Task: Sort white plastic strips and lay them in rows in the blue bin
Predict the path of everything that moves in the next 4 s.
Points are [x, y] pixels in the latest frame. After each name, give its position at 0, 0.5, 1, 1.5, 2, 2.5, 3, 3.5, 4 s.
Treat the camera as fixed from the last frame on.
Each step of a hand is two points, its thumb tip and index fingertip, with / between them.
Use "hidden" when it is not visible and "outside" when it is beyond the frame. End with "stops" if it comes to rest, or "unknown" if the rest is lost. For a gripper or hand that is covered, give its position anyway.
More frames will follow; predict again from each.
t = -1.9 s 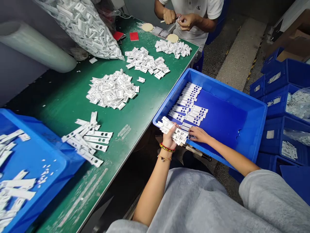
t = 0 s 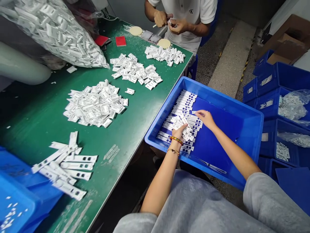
white plastic strip: hidden [203, 106] [199, 109] [198, 113] [198, 112] hidden hidden hidden hidden
white plastic strip: hidden hidden hidden hidden hidden hidden hidden [191, 123] [202, 105]
right hand: [196, 115]/[195, 115] [204, 108]/[205, 107] [201, 112]/[200, 112] [202, 115]/[200, 114] [202, 114]/[200, 114] [197, 107]/[192, 110] [199, 110]/[196, 106] [193, 126]/[193, 124] [209, 107]/[206, 106]

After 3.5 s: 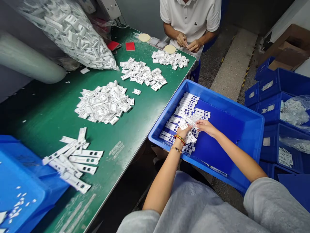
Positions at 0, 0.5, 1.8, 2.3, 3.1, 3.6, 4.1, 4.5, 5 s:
white plastic strip: [193, 124] [204, 107] [201, 110] [201, 110] hidden hidden hidden hidden hidden
white plastic strip: hidden hidden hidden [192, 129] [205, 102] stops
white plastic strip: hidden hidden hidden hidden hidden [192, 124] [205, 146] [202, 157] [202, 158]
left hand: [193, 125]/[188, 125] [191, 125]/[188, 125] [192, 124]/[187, 124] [192, 124]/[188, 124] [188, 123]/[187, 124] [195, 125]/[192, 124] [193, 124]/[191, 127] [196, 127]/[193, 129] [203, 133]/[197, 133]
right hand: [195, 126]/[195, 124] [210, 109]/[208, 109] [208, 110]/[206, 107] [191, 130]/[190, 127] [209, 108]/[206, 106] [193, 126]/[192, 125] [210, 147]/[207, 148] [203, 158]/[203, 159] [207, 139]/[205, 136]

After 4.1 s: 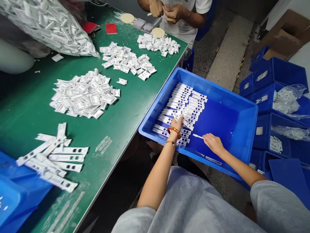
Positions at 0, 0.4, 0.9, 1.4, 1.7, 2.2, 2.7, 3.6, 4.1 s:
bunch of white plastic strips: [180, 117] [182, 118] [184, 119] [185, 117] [186, 118] [184, 120] [190, 127] hidden hidden
white plastic strip: [200, 137] [196, 148] [196, 149] [196, 149] [196, 149] [196, 149] [196, 149] [196, 149] hidden
white plastic strip: hidden hidden [198, 127] [200, 138] [197, 144] [198, 145] [198, 145] [198, 145] hidden
white plastic strip: hidden hidden hidden hidden hidden [198, 127] [196, 136] [197, 138] [198, 140]
left hand: [186, 116]/[184, 118] [189, 119]/[186, 120] [196, 125]/[190, 124] [189, 119]/[191, 121] [192, 121]/[191, 123] [188, 120]/[189, 123] [197, 130]/[194, 127] [192, 125]/[191, 124] [196, 126]/[194, 126]
right hand: [204, 138]/[202, 139] [198, 149]/[198, 150] [200, 130]/[199, 127] [203, 138]/[202, 138] [199, 141]/[198, 140] [202, 130]/[199, 129] [196, 134]/[193, 133] [200, 140]/[198, 139] [201, 144]/[201, 145]

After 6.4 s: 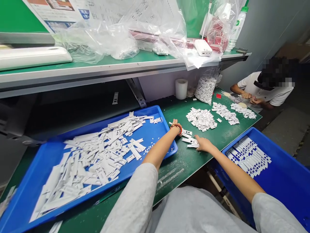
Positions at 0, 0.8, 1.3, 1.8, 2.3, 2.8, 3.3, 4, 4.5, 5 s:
bundle of long white slotted strips: [186, 136] [182, 135] [188, 145] [192, 160] [183, 165] [179, 162] [216, 164] [247, 170] [251, 172] [250, 173]
white plastic strip: hidden hidden hidden [177, 140] [177, 140] [193, 147] [234, 168] [271, 184] [270, 181] [270, 181]
left hand: [184, 135]/[183, 129] [184, 134]/[180, 142] [193, 156]/[184, 155] [193, 160]/[188, 152] [183, 164]/[182, 160] [186, 161]/[187, 159] [225, 169]/[221, 167] [256, 174]/[250, 174] [260, 176]/[253, 175] [259, 177]/[251, 176]
right hand: [198, 150]/[195, 139] [197, 140]/[194, 136] [189, 146]/[188, 143] [187, 161]/[183, 157] [187, 143]/[187, 137] [193, 152]/[192, 152] [224, 175]/[221, 175] [270, 192]/[271, 189] [269, 186]/[268, 184] [265, 187]/[263, 183]

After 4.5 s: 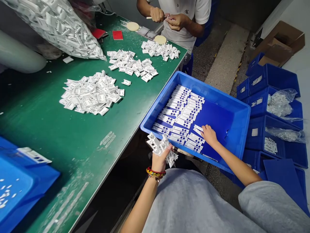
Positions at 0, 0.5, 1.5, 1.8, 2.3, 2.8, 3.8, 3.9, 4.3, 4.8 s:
bundle of long white slotted strips: [162, 148] [162, 150] [165, 152] [170, 153] [176, 153] [178, 149] [171, 148] [170, 148] [169, 149] [168, 151]
white plastic strip: hidden hidden hidden hidden [194, 143] [193, 141] [200, 125] [200, 125] [200, 123] [200, 125]
left hand: [172, 146]/[170, 145] [172, 148]/[169, 147] [174, 153]/[171, 147] [179, 153]/[176, 148] [184, 153]/[183, 148] [185, 147]/[183, 144] [179, 146]/[176, 145] [178, 146]/[176, 146] [178, 148]/[176, 147] [177, 149]/[174, 148]
right hand: [202, 131]/[202, 129] [199, 133]/[198, 131] [198, 136]/[197, 134] [193, 136]/[191, 135] [192, 146]/[192, 146] [194, 145]/[194, 145] [203, 125]/[203, 125] [203, 125]/[202, 123] [202, 123]/[199, 120] [200, 126]/[200, 124]

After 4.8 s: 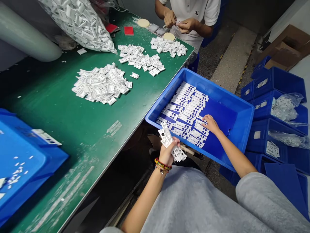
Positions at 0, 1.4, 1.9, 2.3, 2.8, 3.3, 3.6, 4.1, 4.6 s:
bundle of long white slotted strips: [171, 142] [173, 140] [190, 122] [193, 119] [191, 118] [189, 118] [188, 119] [189, 119] [190, 121]
white plastic strip: hidden hidden [197, 132] [207, 115] [206, 114] [207, 115] hidden hidden hidden
white plastic strip: hidden hidden hidden hidden hidden [211, 110] [208, 113] [205, 114] hidden
left hand: [179, 140]/[176, 139] [183, 139]/[181, 139] [200, 124]/[195, 124] [198, 115]/[196, 116] [196, 116]/[195, 116] [195, 116]/[194, 116] [193, 118]/[195, 117] [196, 119]/[194, 119] [200, 121]/[196, 121]
right hand: [202, 123]/[202, 121] [205, 124]/[203, 123] [197, 134]/[198, 134] [210, 116]/[210, 117] [203, 116]/[202, 117] [212, 112]/[211, 112] [208, 115]/[207, 114] [205, 116]/[205, 115] [204, 111]/[204, 109]

